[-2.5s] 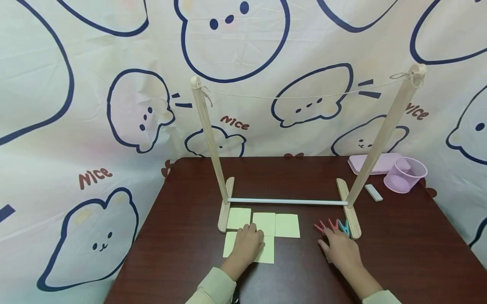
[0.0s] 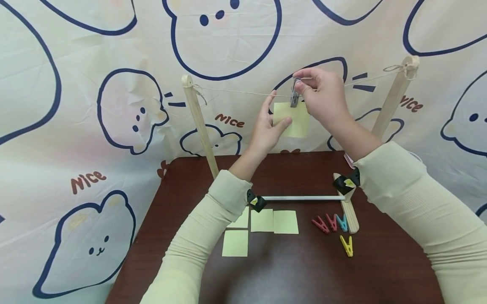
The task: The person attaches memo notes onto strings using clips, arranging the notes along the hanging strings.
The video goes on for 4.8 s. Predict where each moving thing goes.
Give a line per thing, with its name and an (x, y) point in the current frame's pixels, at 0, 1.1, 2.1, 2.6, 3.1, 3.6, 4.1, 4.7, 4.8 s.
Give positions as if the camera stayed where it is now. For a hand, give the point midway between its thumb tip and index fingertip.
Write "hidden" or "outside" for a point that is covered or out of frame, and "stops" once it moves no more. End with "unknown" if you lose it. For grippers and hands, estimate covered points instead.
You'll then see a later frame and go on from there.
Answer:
yellow memo note: (235, 243) (235, 243) (239, 244) (239, 207) (249, 141) (255, 118) (259, 115) stops
red clip: (320, 225) (320, 225) (316, 224) (309, 192) (279, 106) (262, 89) stops
left hand: (279, 103) (237, 217) (223, 240) (228, 197) (237, 140) (243, 116) (247, 113) (233, 136) (230, 160)
right hand: (289, 81) (317, 182) (311, 228) (299, 187) (271, 100) (253, 78) (251, 83) (281, 88) (298, 128)

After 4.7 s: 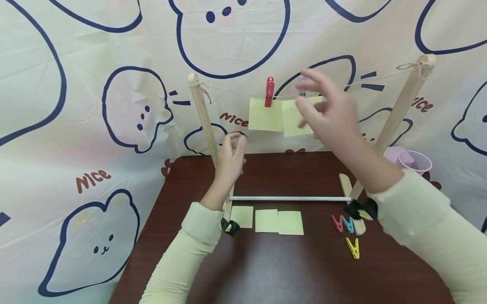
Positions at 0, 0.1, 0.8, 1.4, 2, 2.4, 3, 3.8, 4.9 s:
yellow memo note: (242, 216) (242, 216) (243, 215) (249, 223) (242, 212) (280, 175) (322, 133) (338, 111) (342, 110)
red clip: (338, 224) (338, 224) (336, 221) (335, 225) (338, 220) (348, 182) (359, 107) (341, 83) (340, 85)
left hand: (239, 136) (236, 160) (237, 220) (242, 223) (227, 203) (266, 168) (305, 130) (319, 109) (260, 202)
right hand: (291, 87) (307, 128) (333, 226) (329, 231) (333, 220) (339, 180) (345, 105) (328, 70) (352, 195)

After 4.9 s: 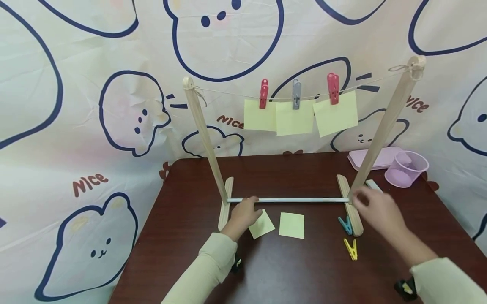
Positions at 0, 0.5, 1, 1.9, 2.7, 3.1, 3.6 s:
yellow memo note: (262, 224) (259, 223) (258, 226) (220, 156) (215, 120) (216, 117) hidden
yellow clip: (351, 249) (348, 249) (341, 239) (284, 151) (232, 85) (231, 89) (233, 92)
left hand: (257, 204) (249, 220) (247, 218) (220, 154) (217, 121) (219, 116) unknown
right hand: (348, 196) (338, 241) (328, 231) (275, 140) (220, 75) (219, 80) unknown

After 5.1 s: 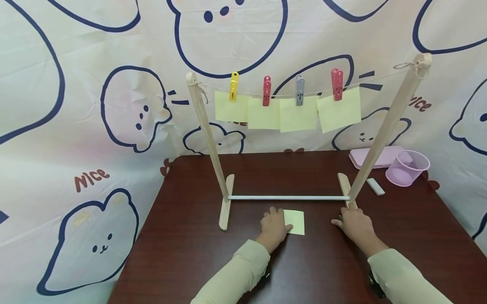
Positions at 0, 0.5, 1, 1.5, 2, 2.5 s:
yellow memo note: (294, 222) (300, 228) (309, 207) (323, 184) (351, 157) hidden
blue clip: hidden hidden (344, 229) (345, 220) (397, 147) hidden
left hand: (281, 220) (284, 221) (296, 205) (307, 185) (330, 155) unknown
right hand: (333, 220) (331, 226) (332, 223) (342, 213) (394, 144) unknown

